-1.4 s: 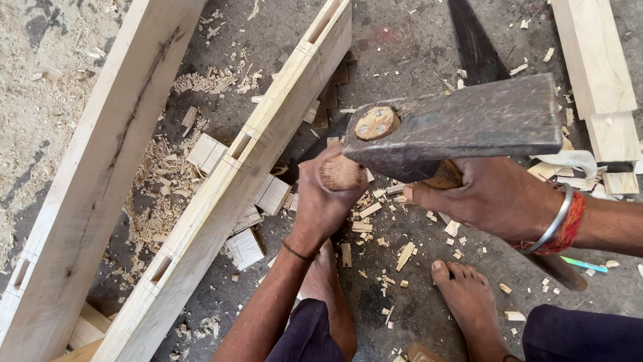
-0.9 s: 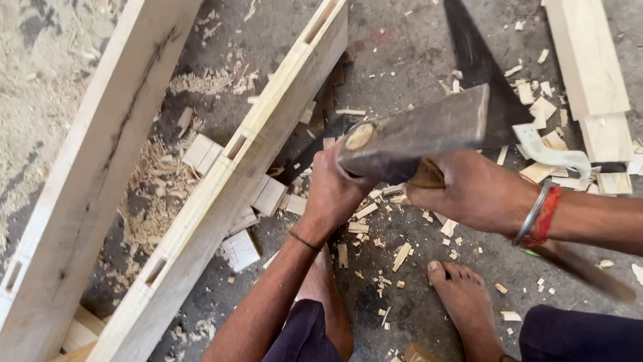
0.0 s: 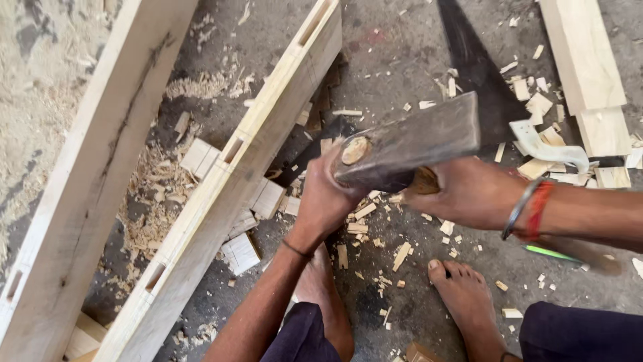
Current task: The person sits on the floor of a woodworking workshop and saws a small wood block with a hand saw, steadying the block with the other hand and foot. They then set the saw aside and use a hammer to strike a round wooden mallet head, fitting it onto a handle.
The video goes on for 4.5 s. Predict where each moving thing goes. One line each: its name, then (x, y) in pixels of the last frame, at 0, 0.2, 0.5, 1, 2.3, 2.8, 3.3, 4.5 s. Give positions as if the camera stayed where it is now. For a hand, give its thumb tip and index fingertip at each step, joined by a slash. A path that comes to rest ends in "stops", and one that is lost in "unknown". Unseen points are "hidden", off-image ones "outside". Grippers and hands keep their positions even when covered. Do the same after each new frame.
adze-style steel hammer with wooden handle: (414, 151) (421, 149) (426, 142) (459, 130) (364, 167) (401, 163) (393, 174) (427, 169)
chisel with round wooden handle: (344, 179) (315, 174) (308, 177) (322, 185) (303, 193) (292, 200) hidden (309, 183)
small pale wood block: hidden (324, 227) (324, 227) (324, 227) (324, 227) (324, 227) (296, 252) (339, 232)
left hand: (375, 180)/(369, 154) (346, 171)/(344, 159) (339, 172)/(334, 169) (353, 180)/(345, 180) (332, 184)/(327, 169) (329, 190)/(321, 174) (314, 234)/(304, 224) (342, 192)/(338, 171)
right hand: (433, 277)/(437, 267) (433, 276)/(438, 267) (435, 268)/(444, 266) (435, 270)/(443, 267) (422, 262)/(435, 252) (387, 221)/(391, 203) (396, 226)/(404, 215) (426, 283)/(425, 268)

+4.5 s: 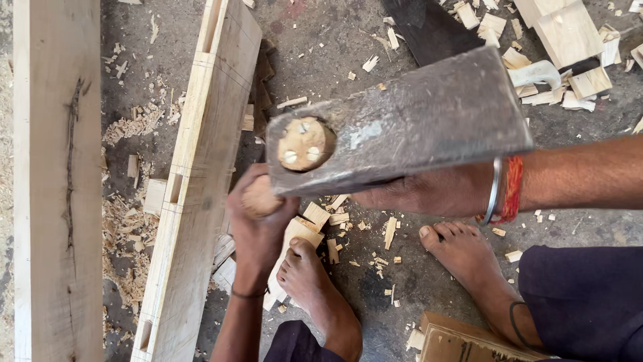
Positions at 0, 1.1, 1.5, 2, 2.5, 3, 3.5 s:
adze-style steel hammer with wooden handle: (397, 129) (398, 131) (398, 130) (393, 119) (346, 139) (332, 131) (346, 130)
chisel with round wooden handle: (261, 196) (278, 185) (278, 182) (288, 183) (291, 191) (278, 199) (282, 203)
left hand: (299, 193)/(288, 173) (319, 192)/(307, 168) (317, 192)/(304, 165) (330, 185)/(314, 156) (326, 187)/(317, 166) (313, 193)/(304, 178) (319, 198)/(304, 176)
right hand: (428, 245)/(424, 229) (433, 243)/(432, 228) (433, 242)/(435, 228) (434, 241)/(440, 229) (350, 205)/(352, 175) (362, 205)/(360, 178) (440, 244)/(435, 229)

